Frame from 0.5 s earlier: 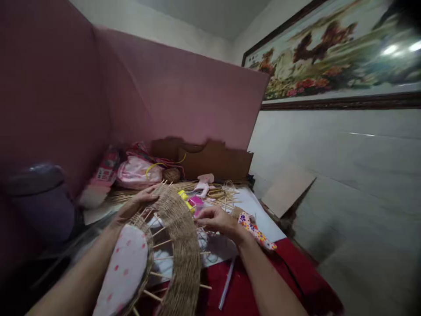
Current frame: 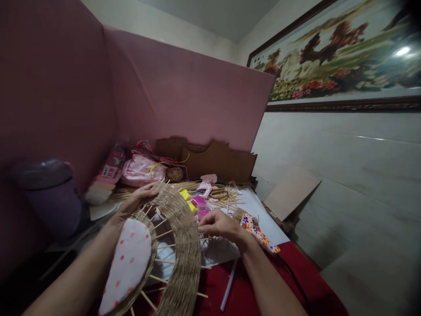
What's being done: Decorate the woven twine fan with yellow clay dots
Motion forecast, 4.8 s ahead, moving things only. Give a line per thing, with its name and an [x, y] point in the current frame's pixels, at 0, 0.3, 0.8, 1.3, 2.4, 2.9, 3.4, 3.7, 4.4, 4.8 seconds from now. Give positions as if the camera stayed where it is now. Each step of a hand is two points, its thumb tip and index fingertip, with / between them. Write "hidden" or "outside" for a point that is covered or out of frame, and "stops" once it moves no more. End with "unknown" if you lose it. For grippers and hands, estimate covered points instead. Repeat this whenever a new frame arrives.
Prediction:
woven twine fan with polka-dot center: [179, 241] [181, 239] [183, 239] [185, 232] [183, 234] [184, 232] [183, 230] [183, 230] [200, 214] [199, 212]
left hand: [159, 194]/[165, 182] [158, 193]/[163, 183] [157, 191]/[160, 181] [157, 189]/[160, 177] [156, 190]/[158, 176] [151, 188]/[154, 174] [148, 186]/[151, 173] [147, 186]/[151, 173] unknown
right hand: [197, 230]/[200, 235] [198, 221]/[198, 225] [198, 219]/[194, 219] [208, 216]/[195, 211] [211, 213]/[200, 214] [207, 216]/[202, 218] [204, 213]/[203, 220] [201, 212]/[205, 222] [217, 196]/[216, 198] [219, 194]/[220, 200]

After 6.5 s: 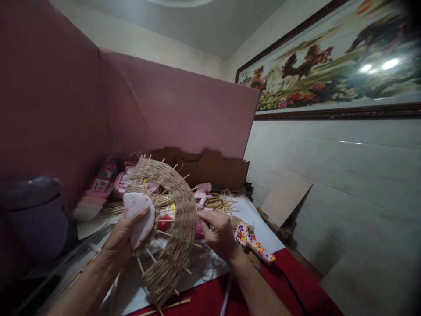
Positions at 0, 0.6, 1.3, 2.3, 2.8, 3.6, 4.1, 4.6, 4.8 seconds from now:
woven twine fan with polka-dot center: [178, 208] [178, 209] [179, 210] [175, 204] [170, 202] [161, 192] [160, 191] [150, 188] [151, 189]
left hand: [150, 213]/[149, 209] [151, 213]/[151, 210] [152, 214]/[153, 211] [148, 212]/[148, 208] [143, 211]/[145, 206] [136, 207]/[136, 202] [137, 207]/[133, 203] unknown
right hand: [202, 220]/[193, 216] [203, 221]/[196, 224] [205, 223]/[203, 229] [204, 221]/[199, 221] [199, 224]/[194, 226] [193, 226]/[191, 234] [190, 233]/[186, 237] [189, 240]/[186, 247] [189, 239]/[185, 247]

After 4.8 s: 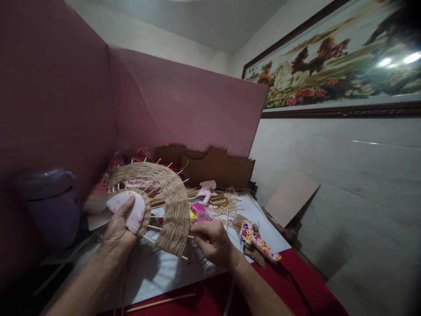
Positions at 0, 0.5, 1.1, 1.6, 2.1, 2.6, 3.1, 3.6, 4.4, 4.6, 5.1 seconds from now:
woven twine fan with polka-dot center: [158, 184] [150, 182] [142, 172] [135, 166] [135, 167] [136, 168] [144, 172] [154, 177] [167, 184] [169, 186] [177, 192]
left hand: [138, 201]/[135, 197] [132, 200]/[131, 195] [140, 199]/[136, 194] [149, 200]/[155, 191] [145, 197]/[149, 189] [144, 197]/[148, 188] [147, 200]/[151, 193] [152, 204]/[156, 196] [156, 207]/[161, 204] [157, 208]/[162, 205] [157, 210]/[162, 208]
right hand: [196, 234]/[191, 242] [190, 239]/[186, 247] [194, 230]/[190, 238] [197, 227]/[191, 229] [193, 235]/[189, 237] [188, 233]/[187, 244] [195, 225]/[193, 228] [199, 221]/[195, 225] [203, 215]/[200, 217] [204, 215]/[201, 216] [205, 211]/[204, 213]

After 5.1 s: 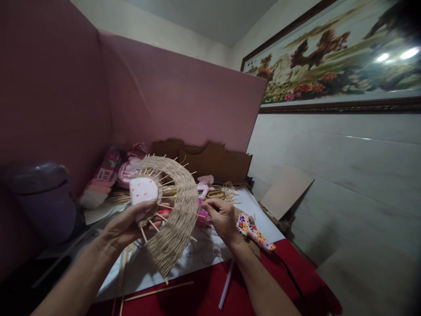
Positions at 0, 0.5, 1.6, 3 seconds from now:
woven twine fan with polka-dot center: [174, 186] [178, 193] [181, 215] [183, 215]
left hand: [154, 204]/[159, 202] [155, 206]/[159, 204] [158, 215]/[164, 216] [155, 216]/[160, 222]
right hand: [203, 205]/[201, 207] [206, 201]/[204, 204] [204, 204]/[206, 207] [210, 198]/[211, 202]

